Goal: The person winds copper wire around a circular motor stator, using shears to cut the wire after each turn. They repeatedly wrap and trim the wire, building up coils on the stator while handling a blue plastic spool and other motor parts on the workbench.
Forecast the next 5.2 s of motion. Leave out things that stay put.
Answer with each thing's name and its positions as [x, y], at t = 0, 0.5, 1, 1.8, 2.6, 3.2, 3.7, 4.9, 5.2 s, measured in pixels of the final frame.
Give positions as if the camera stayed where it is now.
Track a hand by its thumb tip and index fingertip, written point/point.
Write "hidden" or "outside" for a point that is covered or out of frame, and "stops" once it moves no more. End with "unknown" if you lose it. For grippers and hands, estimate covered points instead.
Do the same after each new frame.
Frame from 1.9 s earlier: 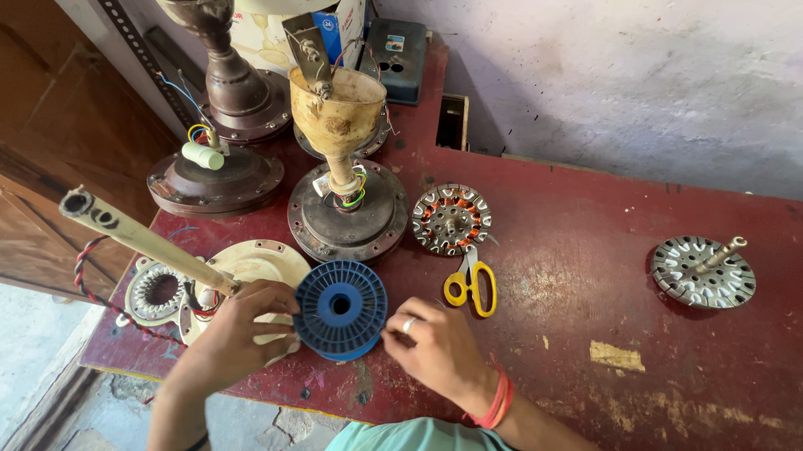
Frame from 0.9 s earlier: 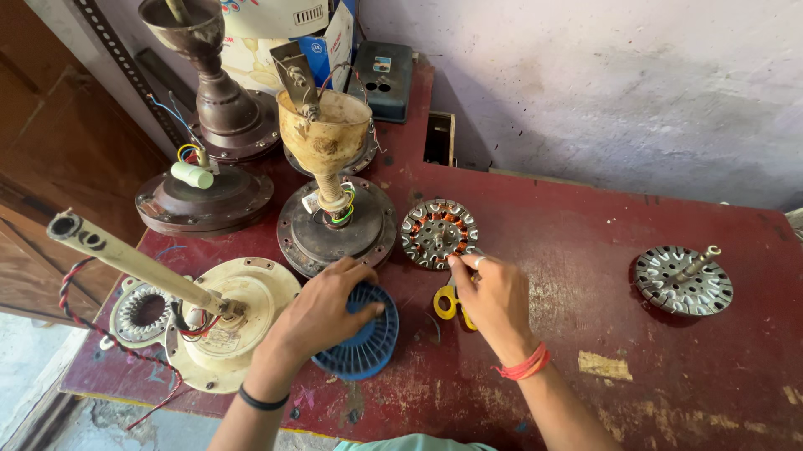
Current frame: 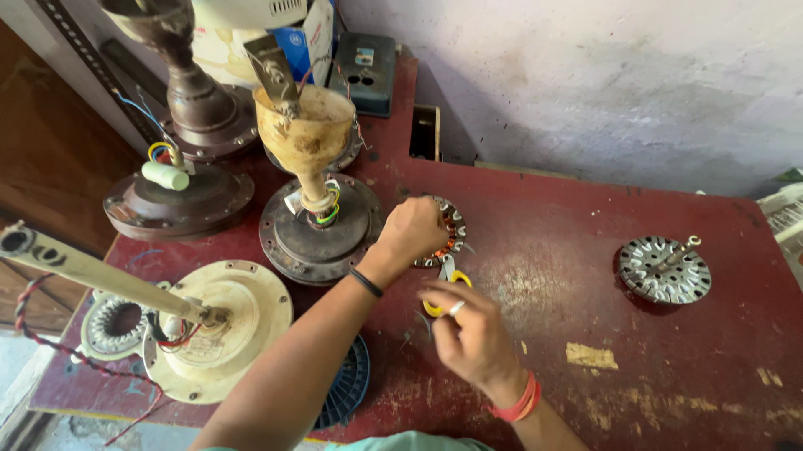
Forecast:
round stator with copper coils: [434, 232] [434, 232] [434, 232] [423, 229] stops
thin copper wire strand: [435, 239] [437, 226] [433, 205] [419, 219] [416, 217] [422, 242] [423, 233] [424, 233] [411, 307]
left hand: [444, 226]/[437, 224] [447, 258]/[448, 276] [443, 249]/[443, 266] [411, 235]/[420, 239] [416, 203]/[424, 209] [409, 219]/[421, 229] [427, 293]/[430, 297] [418, 272]/[423, 272] [423, 254]/[427, 259]
right hand: [446, 311]/[430, 292] [444, 220]/[443, 228] [434, 187]/[434, 189] [423, 222]/[420, 211] [420, 232]/[414, 219] [438, 240]/[429, 237] [434, 219]/[427, 221] [434, 222]/[428, 215] [411, 370]/[408, 369]

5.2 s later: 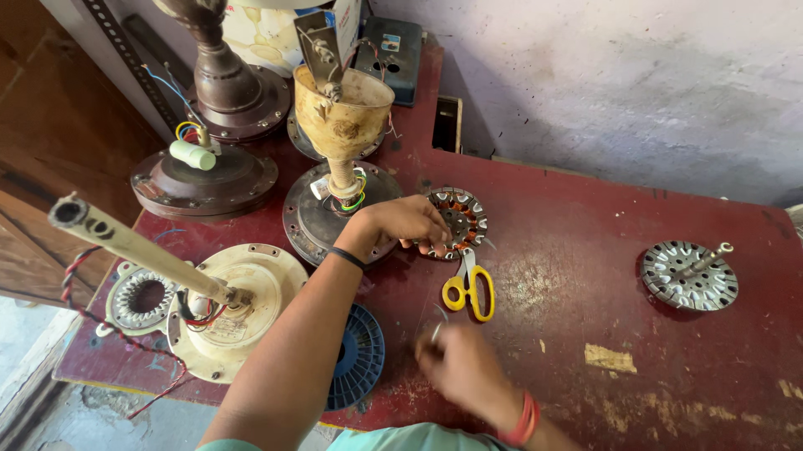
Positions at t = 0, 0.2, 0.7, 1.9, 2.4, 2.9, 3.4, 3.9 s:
thin copper wire strand: [428, 294] [422, 315] [443, 256] [440, 183] [426, 256] [429, 287] [431, 286] [441, 283]
left hand: [443, 241]/[446, 247] [448, 240]/[446, 246] [454, 265]/[447, 272] [438, 223]/[456, 224] [444, 194]/[452, 210] [437, 205]/[451, 215] [456, 259]/[460, 270] [465, 270]/[469, 283]
right hand: [427, 356]/[423, 356] [413, 392]/[406, 391] [466, 208]/[460, 207] [447, 151]/[442, 152] [429, 255]/[425, 252] [433, 293]/[436, 293] [442, 286]/[444, 287] [457, 289]/[458, 290]

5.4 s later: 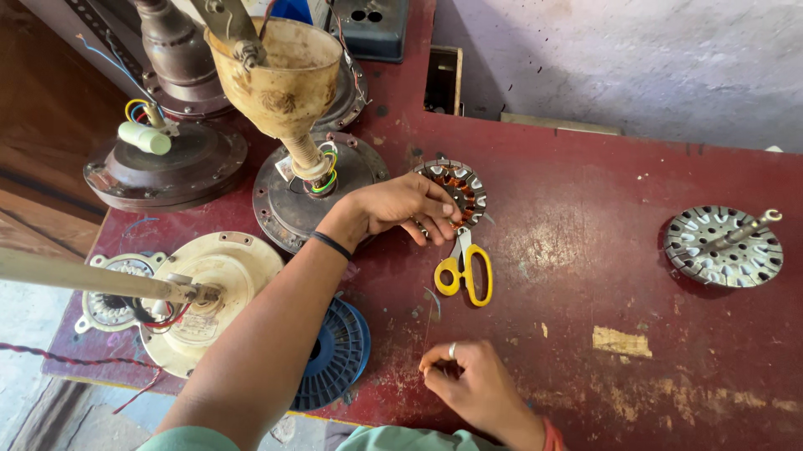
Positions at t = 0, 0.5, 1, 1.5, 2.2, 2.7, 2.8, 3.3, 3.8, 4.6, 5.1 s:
blue plastic wire spool: [326, 355] [326, 355] [326, 355] [326, 355] [326, 355] [326, 355] [326, 355] [326, 355] [326, 355] [299, 342] [321, 301]
thin copper wire strand: [429, 319] [415, 261] [425, 325] [440, 240] [418, 323] [415, 311] [416, 311] [407, 331] hidden hidden hidden
left hand: [450, 210]/[455, 220] [442, 248]/[443, 255] [451, 213]/[451, 225] [441, 272]/[441, 279] [444, 226]/[447, 236] [438, 260]/[434, 273] [434, 271]/[431, 282] [435, 233]/[424, 242] [363, 302]/[363, 279] [311, 273]/[318, 265] [276, 303]/[277, 293]
right hand: [429, 370]/[424, 368] [453, 206]/[448, 195] [425, 387]/[421, 383] [452, 228]/[449, 217] [407, 406]/[407, 402] [400, 374]/[401, 378] [400, 374]/[401, 378] [401, 363]/[400, 364] [359, 405]/[357, 395] [322, 415]/[333, 380] [376, 321]/[388, 311]

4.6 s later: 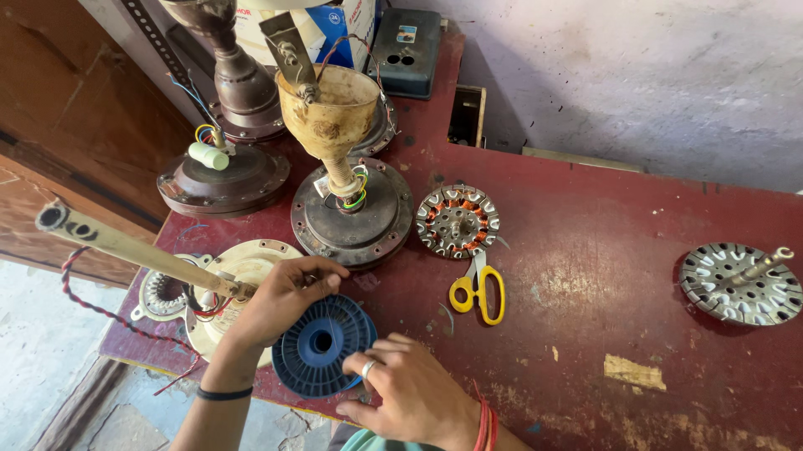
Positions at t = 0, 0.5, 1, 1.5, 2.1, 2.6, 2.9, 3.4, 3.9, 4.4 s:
blue plastic wire spool: [324, 345] [345, 309] [344, 307] [401, 343] [356, 348] [348, 354] stops
thin copper wire strand: hidden hidden hidden hidden [410, 314] [433, 304] [446, 298] [458, 259] [455, 253] [431, 278]
left hand: [337, 282]/[344, 276] [304, 308]/[306, 299] [312, 371]/[314, 343] [362, 346]/[367, 250] [359, 301]/[349, 252] [350, 337]/[386, 293] [439, 206]/[449, 176] [456, 186]/[466, 192] [465, 202]/[470, 204] [456, 212]/[472, 211]
right hand: [341, 413]/[353, 382] [395, 329]/[407, 320] [413, 313]/[427, 324] [423, 261]/[435, 269] [414, 303]/[418, 303] [425, 298]/[421, 281] [450, 300]/[449, 294] [465, 264]/[465, 268] [482, 222]/[476, 225] [481, 206]/[474, 209]

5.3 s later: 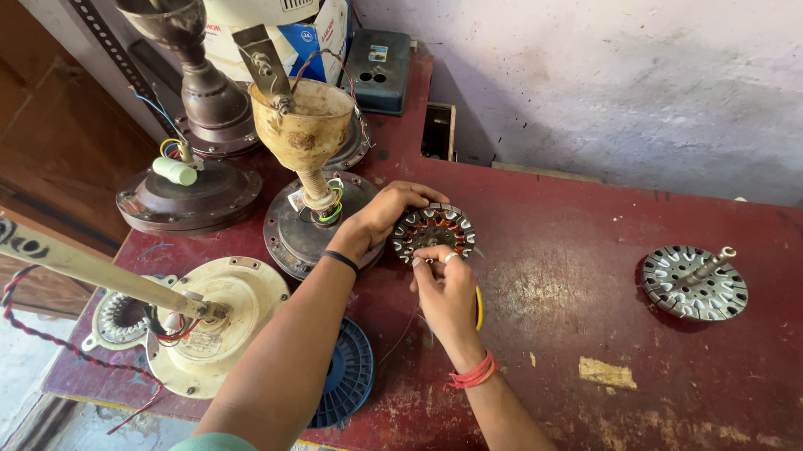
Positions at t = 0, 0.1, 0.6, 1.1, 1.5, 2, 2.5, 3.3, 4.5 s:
thin copper wire strand: [412, 313] [413, 316] [403, 287] [422, 302] [435, 229] hidden hidden hidden hidden
right hand: [417, 261]/[414, 257] [424, 259]/[421, 255] [409, 239]/[400, 229] [427, 312]/[418, 305] [437, 226]/[442, 225] [440, 310]/[433, 311] [451, 257]/[450, 259] [461, 208]/[467, 187] [442, 220]/[442, 197]

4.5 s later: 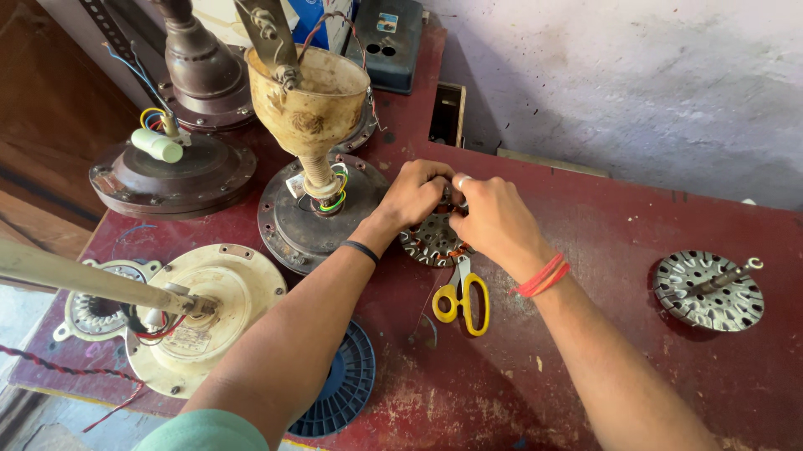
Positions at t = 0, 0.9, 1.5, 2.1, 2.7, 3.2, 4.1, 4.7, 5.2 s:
yellow-handled shears: [462, 293] [462, 293] [496, 313] [566, 243] [540, 84] [470, 86] [512, 91] [532, 241] [496, 247]
left hand: [441, 182]/[455, 187] [457, 200]/[459, 195] [444, 189]/[456, 195] [437, 185]/[451, 190] [439, 186]/[453, 192] [444, 182]/[444, 193] [440, 185]/[454, 186] [459, 203]/[457, 197] [457, 202]/[455, 198]
right hand: [454, 216]/[456, 191] [477, 279]/[495, 266] [526, 314]/[515, 291] [582, 278]/[573, 267] [488, 152]/[480, 140] [455, 154]/[452, 151] [473, 161]/[469, 155] [511, 270]/[500, 271] [473, 292]/[498, 233]

